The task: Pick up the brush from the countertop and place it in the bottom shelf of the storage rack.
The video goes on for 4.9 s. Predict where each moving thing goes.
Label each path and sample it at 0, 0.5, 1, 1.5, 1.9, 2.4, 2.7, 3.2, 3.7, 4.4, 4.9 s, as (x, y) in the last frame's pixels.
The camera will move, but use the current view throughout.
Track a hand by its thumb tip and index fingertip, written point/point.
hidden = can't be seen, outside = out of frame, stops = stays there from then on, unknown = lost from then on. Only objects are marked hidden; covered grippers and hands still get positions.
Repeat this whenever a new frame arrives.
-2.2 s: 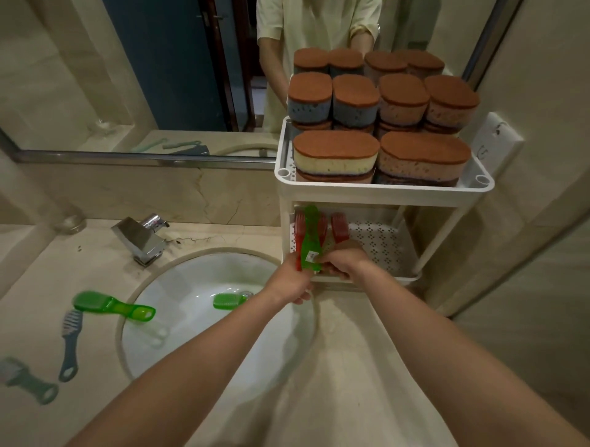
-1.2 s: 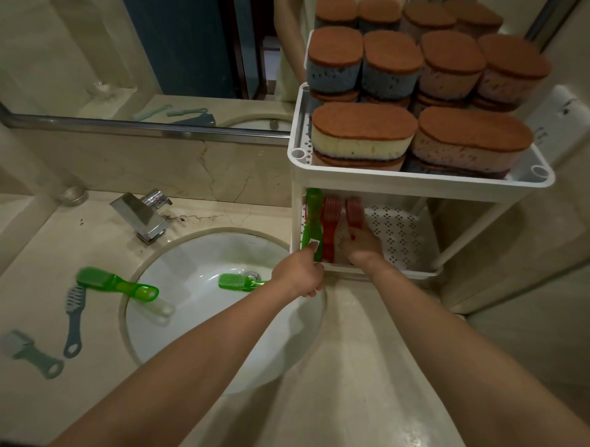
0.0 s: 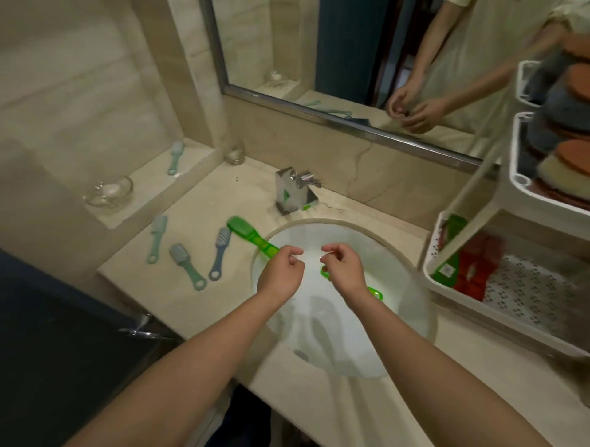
translucent green brush: (254, 237) (257, 239) (276, 246) (321, 262) (315, 271) (311, 269) (316, 264) (342, 278) (412, 326) (479, 305) (488, 282)
translucent green brush: (367, 289) (367, 289) (367, 289) (367, 289) (351, 279) (347, 288) (342, 288) (348, 298) (426, 360) (535, 329) (538, 311)
left hand: (299, 263)/(306, 254) (251, 244)/(257, 234) (273, 250)/(285, 231) (324, 257)/(319, 264) (321, 265)/(313, 271) (318, 264)/(310, 269) (321, 261)/(314, 264) (351, 277)/(348, 284) (431, 347)/(426, 343) (509, 326)/(518, 313) (516, 298)/(524, 287)
right hand: (327, 259)/(322, 251) (277, 250)/(287, 241) (303, 254)/(292, 250) (357, 255)/(350, 257) (338, 276)/(343, 265) (337, 284)/(339, 277) (331, 270)/(338, 270) (366, 275)/(367, 285) (438, 331)/(450, 344) (557, 321)/(518, 332) (539, 304)/(540, 315)

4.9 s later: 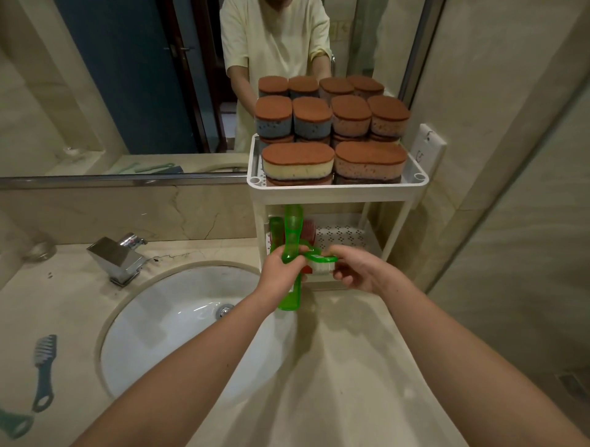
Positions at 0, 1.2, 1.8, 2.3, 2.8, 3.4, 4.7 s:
translucent green brush: (291, 258) (294, 253) (314, 242) (311, 247) (315, 244) (308, 245) (305, 241)
translucent green brush: (320, 262) hidden (295, 223) (295, 223) (294, 231) (293, 236) (291, 245)
left hand: (305, 260)/(308, 250) (294, 246)/(298, 245) (305, 229)/(306, 225) (299, 240)/(300, 233) (292, 246)/(296, 237) (293, 253)/(301, 242) (279, 261)/(283, 254)
right hand: (320, 257)/(325, 263) (306, 241)/(307, 251) (319, 246)/(319, 248) (313, 253)/(317, 259) (313, 258)/(313, 259) (315, 258)/(313, 252) (300, 254)/(298, 246)

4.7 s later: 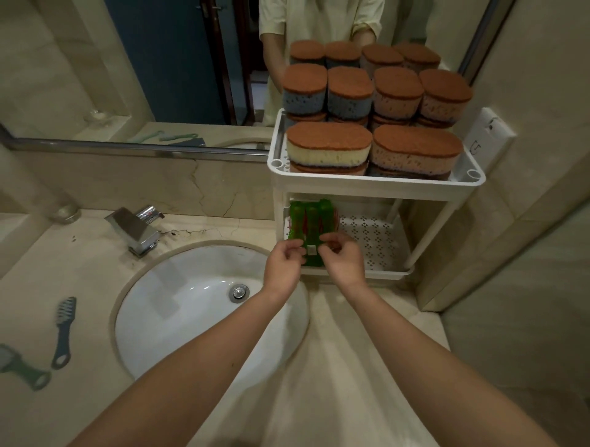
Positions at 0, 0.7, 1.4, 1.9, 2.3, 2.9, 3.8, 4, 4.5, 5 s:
blue-gray scrub brush: (64, 332) (64, 332) (64, 327) (70, 328) (27, 323) outside (88, 306) (150, 296) (278, 293) (349, 258)
mint green scrub brush: (20, 368) (20, 368) (20, 368) (20, 368) (20, 368) (19, 346) (103, 294) (164, 288) (303, 289) (374, 259)
left hand: (297, 252)/(302, 244) (85, 335)/(91, 320) outside outside/(4, 334) outside outside (64, 280)/(79, 286) (127, 278)/(145, 278) (275, 269)/(282, 273) (348, 231)/(352, 236)
right hand: (321, 247)/(318, 238) (132, 314)/(121, 307) (28, 345)/(50, 326) (47, 344)/(60, 317) (4, 331)/(5, 334) (6, 345)/(25, 329) (99, 292)/(106, 282) (157, 291)/(163, 284) (286, 285)/(288, 278) (354, 255)/(359, 252)

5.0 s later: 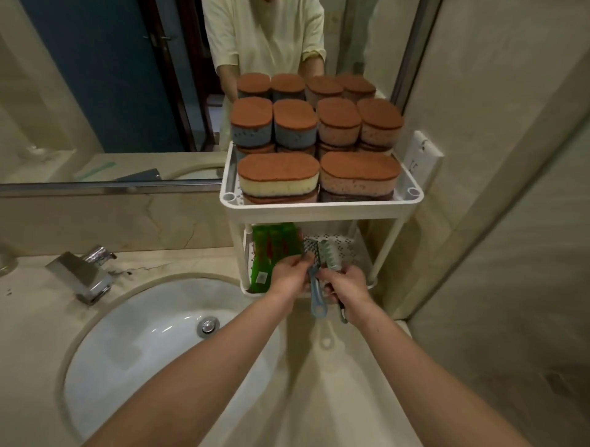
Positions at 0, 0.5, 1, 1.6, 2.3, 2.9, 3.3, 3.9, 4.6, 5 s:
blue-gray scrub brush: (314, 278) (316, 256) (313, 263) stops
mint green scrub brush: (336, 278) (330, 255) (329, 255) (326, 257) (306, 271) stops
left hand: (309, 253)/(314, 257) (296, 247)/(303, 238) (294, 251)/(300, 240) (288, 260)/(296, 247) (148, 330)/(156, 308) outside outside outside outside outside
right hand: (318, 276)/(322, 272) (316, 254)/(319, 251) (321, 239)/(325, 249) (321, 257)/(319, 261) (190, 312)/(178, 306) outside outside outside outside outside

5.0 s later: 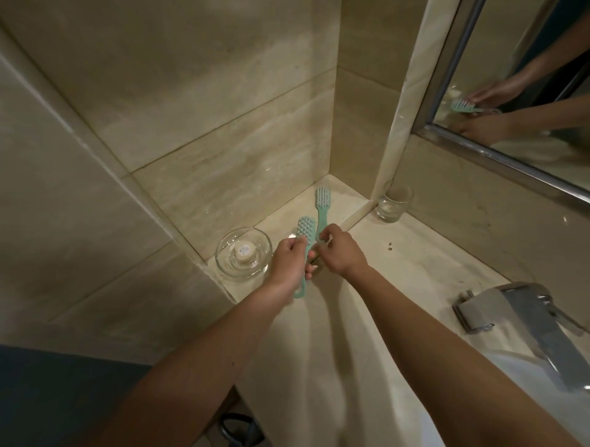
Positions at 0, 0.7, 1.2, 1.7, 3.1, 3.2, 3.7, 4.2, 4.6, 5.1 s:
mint green scrub brush: (303, 254) (325, 280) (464, 395) outside outside outside outside outside hidden hidden
mint green scrub brush: (322, 216) (347, 256) (494, 387) outside outside outside outside outside stops
left hand: (301, 237)/(310, 245) (338, 278)/(337, 273) (500, 402)/(481, 389) outside outside outside outside unknown
right hand: (318, 244)/(320, 241) (353, 304)/(346, 287) outside/(497, 444) outside outside outside outside outside outside outside

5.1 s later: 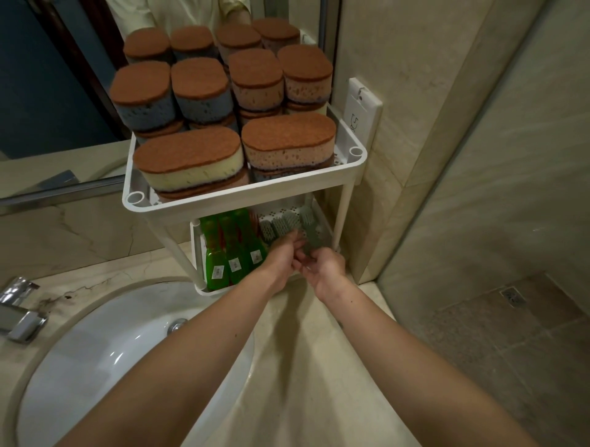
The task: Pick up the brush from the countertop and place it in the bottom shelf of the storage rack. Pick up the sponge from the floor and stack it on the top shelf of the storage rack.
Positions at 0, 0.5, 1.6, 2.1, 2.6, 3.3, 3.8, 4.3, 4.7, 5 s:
left hand: (296, 229)/(309, 235) (271, 258)/(278, 250) outside outside outside outside outside outside outside outside
right hand: (311, 260)/(311, 249) (297, 271)/(293, 259) outside outside outside outside outside outside outside outside

